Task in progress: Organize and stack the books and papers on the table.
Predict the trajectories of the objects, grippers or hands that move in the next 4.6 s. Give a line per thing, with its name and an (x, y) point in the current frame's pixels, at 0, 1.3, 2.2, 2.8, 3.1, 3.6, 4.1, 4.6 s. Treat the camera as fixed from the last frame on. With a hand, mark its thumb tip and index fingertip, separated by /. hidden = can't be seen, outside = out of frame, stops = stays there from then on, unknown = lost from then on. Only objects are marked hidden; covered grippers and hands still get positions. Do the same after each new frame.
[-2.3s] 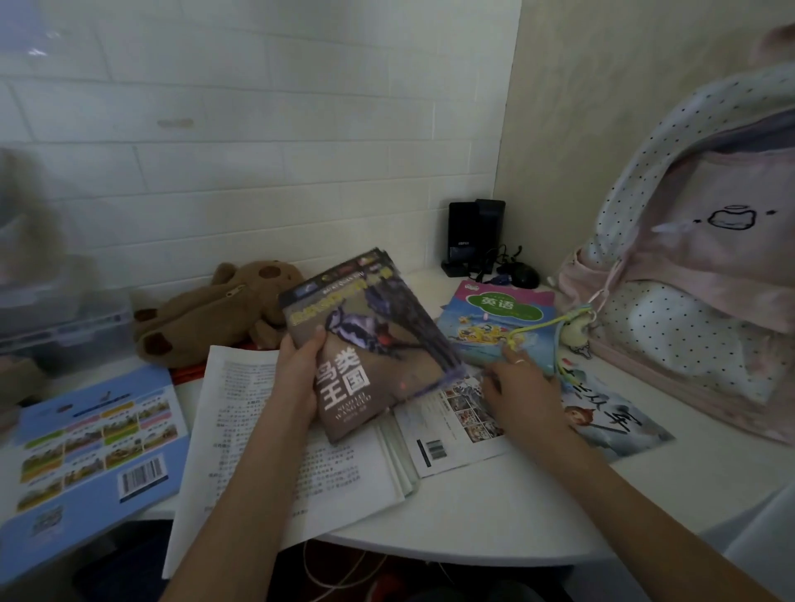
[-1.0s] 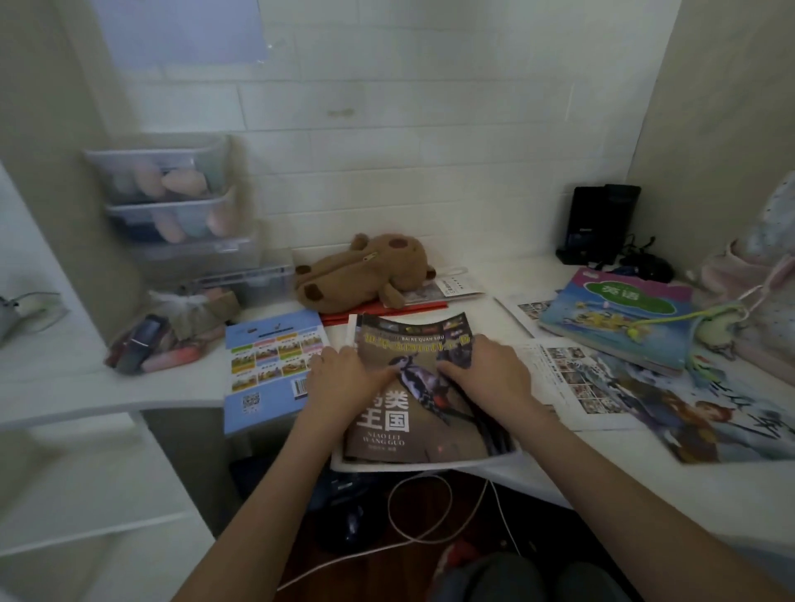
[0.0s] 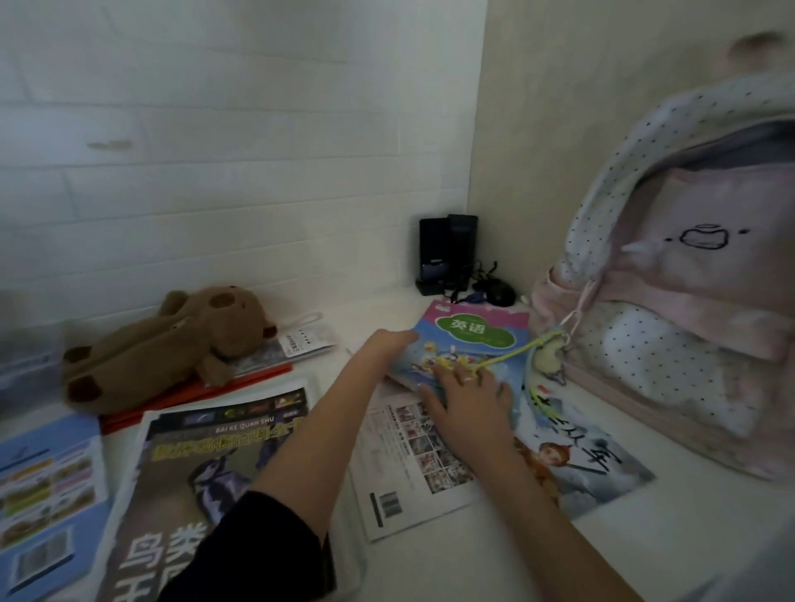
pink and blue English textbook: (462, 357) (232, 503) (217, 508) stops
Mulan picture book: (574, 453) (574, 453) (548, 455) (448, 437) (345, 383) (330, 373) (330, 377) (327, 379)
White Snake picture book: (410, 459) (410, 459) (410, 459) (410, 459) (410, 459) (394, 474) (400, 459) (405, 421)
left hand: (421, 335)/(401, 345) (131, 447)/(96, 474) (434, 403)/(434, 403) (410, 400)/(416, 413) (313, 349)/(300, 340) (290, 366)/(272, 382) (295, 369)/(272, 385) (286, 360)/(259, 359)
right hand: (424, 382)/(438, 357) (263, 441)/(290, 384) (441, 422)/(468, 390) (387, 481)/(360, 440) (387, 449)/(399, 390) (389, 520)/(389, 432) (401, 494)/(404, 451) (454, 410)/(433, 409)

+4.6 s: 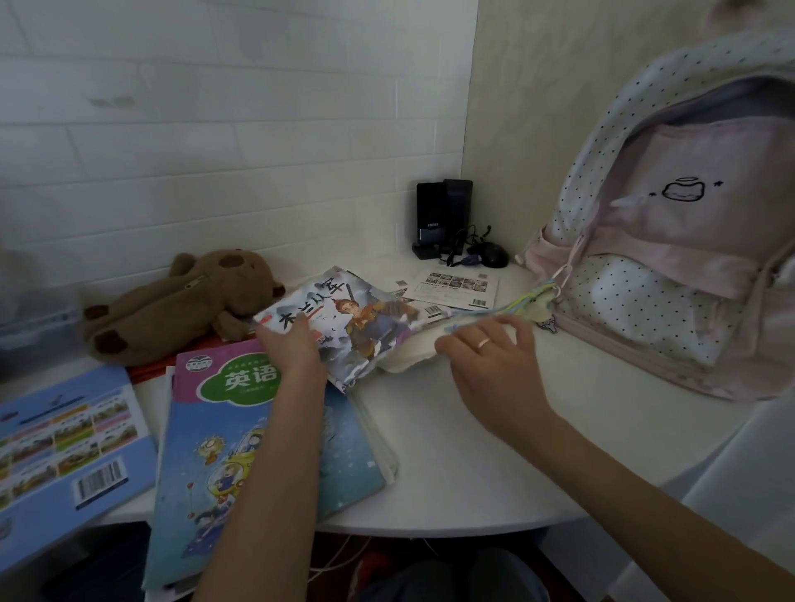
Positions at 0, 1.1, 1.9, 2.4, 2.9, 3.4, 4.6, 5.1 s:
White Snake picture book: (429, 343) (316, 307) (292, 322) (316, 330) hidden hidden hidden hidden
Da Yu flood picture book: (422, 310) (422, 310) (398, 299) (338, 267) (338, 308) (328, 324) (347, 372) (358, 352)
colorful phoenix picture book: (456, 287) (456, 287) (456, 287) (456, 287) (456, 287) (454, 288) (353, 310) (309, 321)
left hand: (301, 312)/(274, 313) (268, 312)/(284, 311) (239, 321)/(215, 328) (273, 308)/(253, 296) (310, 274)/(284, 285) (297, 312)/(270, 309) (270, 271)/(313, 274) (276, 313)/(246, 311)
right hand: (464, 345)/(445, 346) (404, 346)/(386, 320) (374, 315)/(391, 315) (395, 277)/(386, 264) (404, 301)/(398, 308) (415, 304)/(447, 288) (387, 311)/(398, 307) (415, 319)/(430, 309)

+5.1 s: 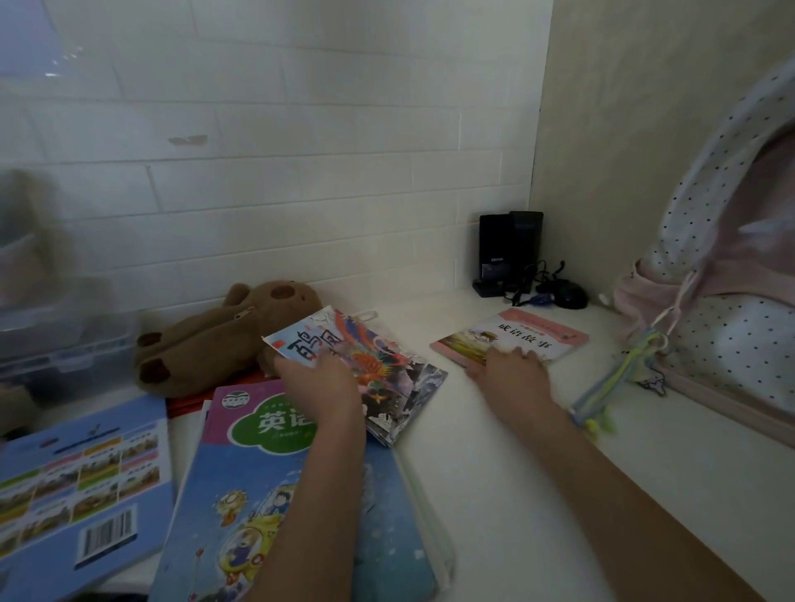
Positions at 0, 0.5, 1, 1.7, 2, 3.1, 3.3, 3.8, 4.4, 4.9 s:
Da Yu flood picture book: (407, 403) (454, 403) hidden hidden hidden hidden hidden hidden hidden hidden
colorful phoenix picture book: (354, 360) (415, 324) (466, 356) (406, 296) (280, 493) (273, 501) stops
blue idiom storybook: (77, 487) (77, 487) (77, 487) (77, 487) (77, 487) (62, 462) (64, 349) (424, 333) (415, 344) (422, 352)
pink idiom storybook: (512, 341) (512, 341) (512, 341) (512, 341) (512, 341) (512, 341) (512, 341) (512, 341) (535, 326) (514, 293)
left hand: (320, 349)/(290, 345) (394, 313)/(383, 298) (456, 336)/(443, 318) (358, 224)/(321, 217) (234, 414)/(221, 424) outside (18, 328)/(13, 323) (410, 299)/(388, 300) (397, 331)/(364, 319) (405, 338)/(399, 327)
right hand: (476, 364)/(494, 353) (495, 297)/(475, 317) (480, 320)/(478, 328) (423, 248)/(473, 224) (289, 421)/(352, 374) (235, 488)/(267, 421) (235, 411)/(261, 388) (466, 308)/(450, 326) (484, 369)/(500, 337) (544, 313)/(532, 303)

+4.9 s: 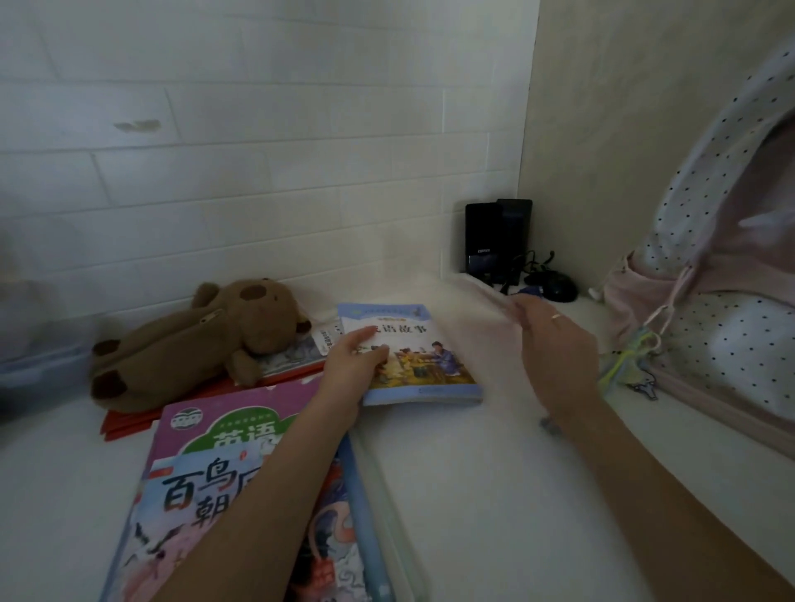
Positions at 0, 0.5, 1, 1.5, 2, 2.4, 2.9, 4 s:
blue idiom storybook: (404, 354) (429, 392) (444, 226) (433, 135) hidden hidden hidden hidden
pink idiom storybook: (497, 298) (412, 307) (446, 328) (417, 270) (232, 539) (254, 500) stops
small flat packet with white tag: (304, 350) (304, 350) (304, 350) (304, 350) (304, 350) (304, 350) (343, 335) (380, 334)
left hand: (384, 341)/(378, 329) (398, 323)/(357, 288) (435, 337)/(424, 319) (365, 248)/(362, 247) (192, 477)/(155, 469) (257, 412)/(257, 408) (359, 343)/(335, 327) (387, 353)/(385, 328)
right hand: (530, 316)/(518, 303) (466, 311)/(488, 298) (465, 312)/(465, 293) (457, 255)/(465, 233) (274, 435)/(318, 402) (265, 453)/(262, 418) (378, 355)/(378, 341) (398, 340)/(410, 311)

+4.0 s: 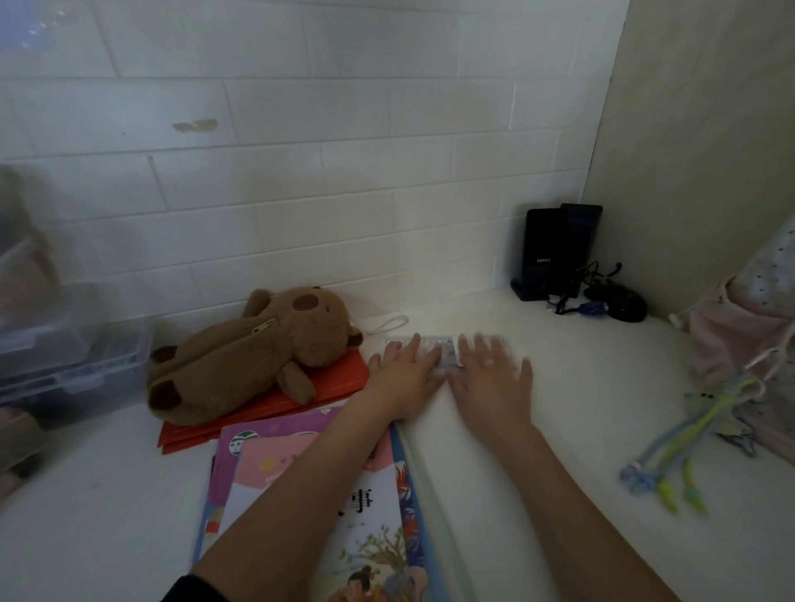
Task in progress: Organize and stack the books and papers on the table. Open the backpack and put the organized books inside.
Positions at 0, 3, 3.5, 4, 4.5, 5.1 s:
pink polka-dot backpack: (752, 335) (583, 430) (647, 490) (683, 557) (619, 516) (619, 520)
left hand: (441, 373)/(437, 344) (575, 379)/(578, 354) (595, 315)/(575, 316) (583, 227)/(591, 244) (495, 378)/(470, 343) (474, 364)/(467, 373)
right hand: (454, 361)/(467, 328) (665, 517)/(634, 513) (726, 485)/(731, 462) (460, 536)/(483, 584) (508, 486)/(496, 428) (521, 475)/(506, 412)

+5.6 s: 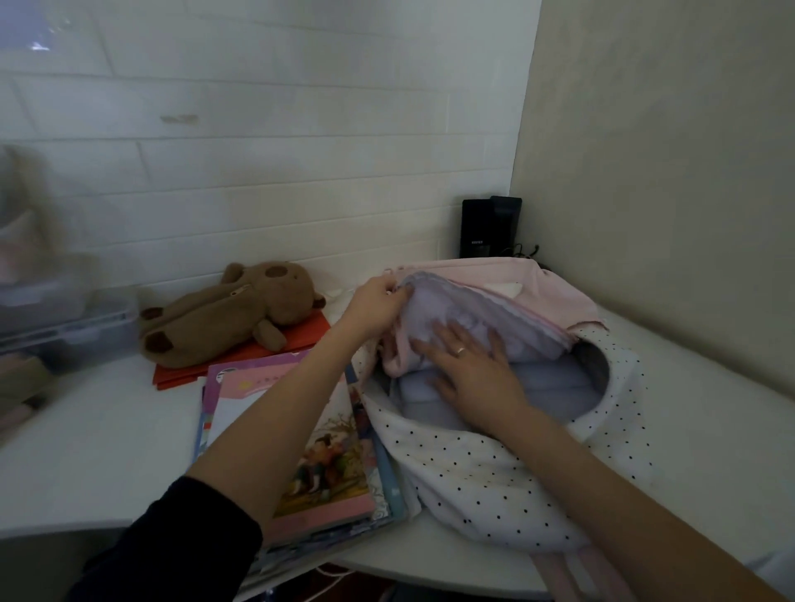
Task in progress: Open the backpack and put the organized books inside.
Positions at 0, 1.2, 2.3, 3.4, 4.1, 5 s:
pink and blue English textbook: (242, 367) (263, 376) (243, 315) (210, 249) (241, 245) (248, 237)
blue idiom storybook: hidden hidden hidden (259, 262) (286, 261) (208, 304)
pink idiom storybook: (298, 447) (258, 480) (222, 476) (151, 415) (192, 419) (190, 425)
stack of white printed papers: hidden (277, 561) (189, 448) (251, 197) (280, 190) (290, 189)
left hand: (410, 284)/(402, 302) (252, 377)/(217, 379) (242, 362)/(220, 327) (240, 374)/(222, 340) (257, 368)/(243, 319) (258, 341)/(251, 309)
right hand: (428, 372)/(413, 334) (298, 402)/(341, 357) (315, 378)/(383, 331) (295, 358)/(298, 332) (320, 346)/(322, 317) (324, 339)/(327, 317)

